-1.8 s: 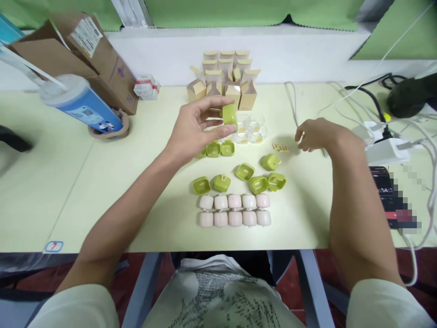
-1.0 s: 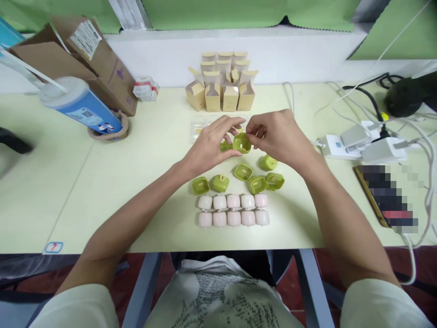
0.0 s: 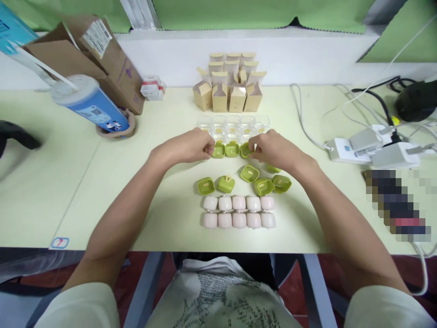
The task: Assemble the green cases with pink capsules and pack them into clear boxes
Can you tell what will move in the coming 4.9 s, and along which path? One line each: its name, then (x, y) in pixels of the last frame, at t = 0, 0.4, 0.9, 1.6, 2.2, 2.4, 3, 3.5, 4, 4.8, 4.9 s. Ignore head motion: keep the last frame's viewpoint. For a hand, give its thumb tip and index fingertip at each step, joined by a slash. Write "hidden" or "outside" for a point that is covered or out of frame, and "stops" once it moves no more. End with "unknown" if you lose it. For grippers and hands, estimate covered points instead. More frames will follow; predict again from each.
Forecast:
green plastic case: (226, 184) (226, 184) (226, 184) (225, 168) (237, 112) (238, 117) (242, 120) (248, 134) (239, 106) (238, 126) (238, 133)
small yellow clip: (228, 179) (228, 179) (228, 179) (238, 151) (251, 112) (247, 118) (251, 122) hidden hidden (305, 158) (305, 158)
left hand: (203, 155)/(207, 158) (204, 151)/(206, 157) (205, 152)/(205, 157) (216, 136)/(216, 141) (244, 129)/(241, 102) (243, 133)/(241, 105) (249, 142)/(243, 110) (255, 156)/(252, 118) (239, 118)/(241, 100) (247, 142)/(241, 118) (249, 146)/(245, 124)
right hand: (253, 155)/(251, 154) (254, 152)/(251, 156) (247, 152)/(246, 155) (224, 171)/(220, 167) (245, 108)/(249, 110) (242, 117)/(249, 116) (239, 127)/(253, 123) (248, 133)/(239, 120) (248, 104)/(242, 114) (298, 131)/(296, 134) (276, 121)/(278, 127)

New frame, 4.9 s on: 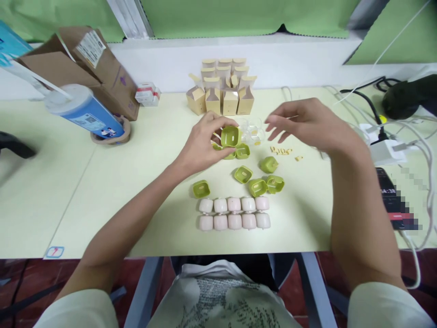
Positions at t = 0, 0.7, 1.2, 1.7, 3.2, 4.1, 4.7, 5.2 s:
green plastic case: (230, 137) (261, 149) (255, 148) hidden (255, 150) stops
green plastic case: (242, 174) (242, 174) (242, 174) (240, 175) (237, 126) (237, 134) (236, 141) (231, 151)
left hand: (241, 148)/(236, 127) (217, 145)/(219, 141) (215, 138)/(217, 138) (214, 137)/(216, 137) (239, 132)/(231, 135) (239, 153)/(230, 127) (240, 159)/(234, 133) (237, 166)/(227, 150)
right hand: (267, 124)/(270, 129) (268, 144)/(265, 145) (259, 153)/(262, 150) (242, 167)/(243, 160) (237, 117)/(234, 116) (233, 124)/(229, 123) (231, 128)/(227, 144) (232, 155)/(237, 151)

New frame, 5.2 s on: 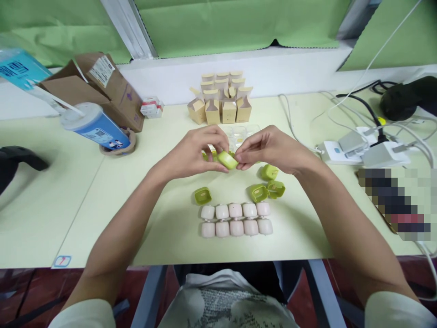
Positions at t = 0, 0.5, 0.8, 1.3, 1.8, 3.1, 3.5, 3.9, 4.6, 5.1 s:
green plastic case: (227, 160) (222, 164) (196, 172) (202, 178) (203, 179) (202, 174) stops
green plastic case: (202, 195) (202, 195) (202, 195) (202, 195) (202, 195) (203, 192) (206, 199) (203, 185) (235, 135) (233, 138)
left hand: (235, 173)/(226, 158) (226, 174)/(220, 168) (203, 179)/(195, 177) (199, 184)/(201, 179) (200, 177)/(199, 175) (202, 163)/(195, 169) (202, 165)/(196, 170) (200, 165)/(197, 171) (204, 178)/(200, 176) (201, 174)/(198, 168)
right hand: (230, 163)/(235, 159) (290, 145)/(283, 144) (295, 148)/(286, 147) (283, 165)/(279, 164) (263, 160)/(262, 161) (209, 193)/(203, 197) (210, 193)/(205, 195) (202, 187)/(194, 187) (226, 141)/(230, 126) (227, 139)/(225, 127)

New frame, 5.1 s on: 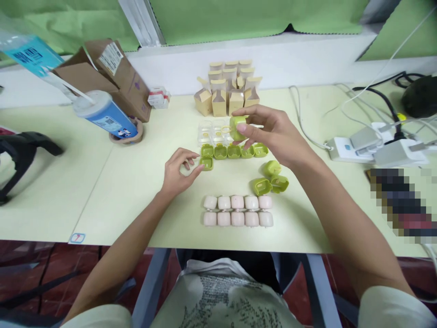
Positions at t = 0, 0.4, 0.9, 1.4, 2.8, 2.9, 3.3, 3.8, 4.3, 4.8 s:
green plastic case: (238, 128) (245, 117) (241, 123) (237, 128) (230, 153) (232, 157) (228, 156) (230, 179) (232, 172) (224, 168)
left hand: (205, 165)/(202, 159) (237, 126)/(236, 116) (234, 127)/(229, 128) (235, 128)/(232, 134) (243, 166)/(240, 147) (242, 167)/(241, 151) (221, 164)/(221, 161) (225, 184)/(221, 178) (217, 159)/(212, 156) (203, 166)/(203, 147)
right hand: (232, 129)/(230, 118) (246, 114)/(239, 107) (234, 123)/(237, 114) (233, 127)/(231, 116) (234, 159)/(239, 160) (231, 164)/(234, 163) (277, 144)/(284, 144) (280, 147)/(290, 154) (248, 171)/(243, 179) (236, 182)/(224, 179)

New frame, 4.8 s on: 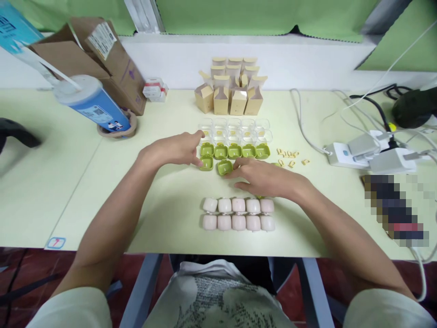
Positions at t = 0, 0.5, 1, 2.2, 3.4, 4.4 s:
green plastic case: (262, 189) (262, 189) (263, 183) (240, 136) (246, 146) (244, 159)
left hand: (202, 165)/(203, 144) (200, 163)/(207, 149) (200, 148)/(208, 135) (250, 148)/(248, 119) (259, 163)/(256, 137) (244, 171)/(251, 140)
right hand: (237, 182)/(224, 179) (240, 180)/(225, 175) (263, 174)/(255, 179) (243, 136)/(253, 133) (244, 162)/(262, 137) (246, 149)/(246, 156)

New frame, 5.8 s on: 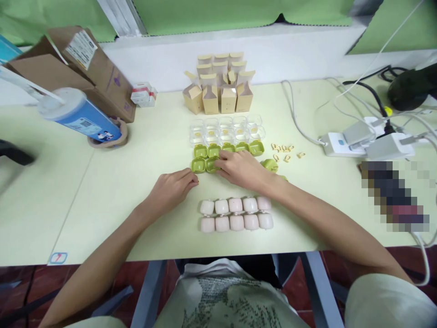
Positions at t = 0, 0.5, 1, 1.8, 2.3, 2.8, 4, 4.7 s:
green plastic case: (269, 166) (269, 166) (269, 166) (269, 166) (238, 146) (225, 128) (221, 117) (241, 159)
left hand: (195, 180)/(194, 184) (229, 143)/(234, 143) (198, 167)/(194, 160) (207, 160)/(211, 160) (241, 164)/(243, 129) (243, 146)/(229, 118) (239, 127)/(227, 108) (243, 168)/(245, 141)
right hand: (218, 168)/(217, 169) (241, 139)/(243, 143) (305, 151)/(299, 149) (273, 158)/(286, 158) (237, 154)/(236, 142) (227, 140)/(241, 131) (252, 146)/(251, 145) (249, 150)/(246, 154)

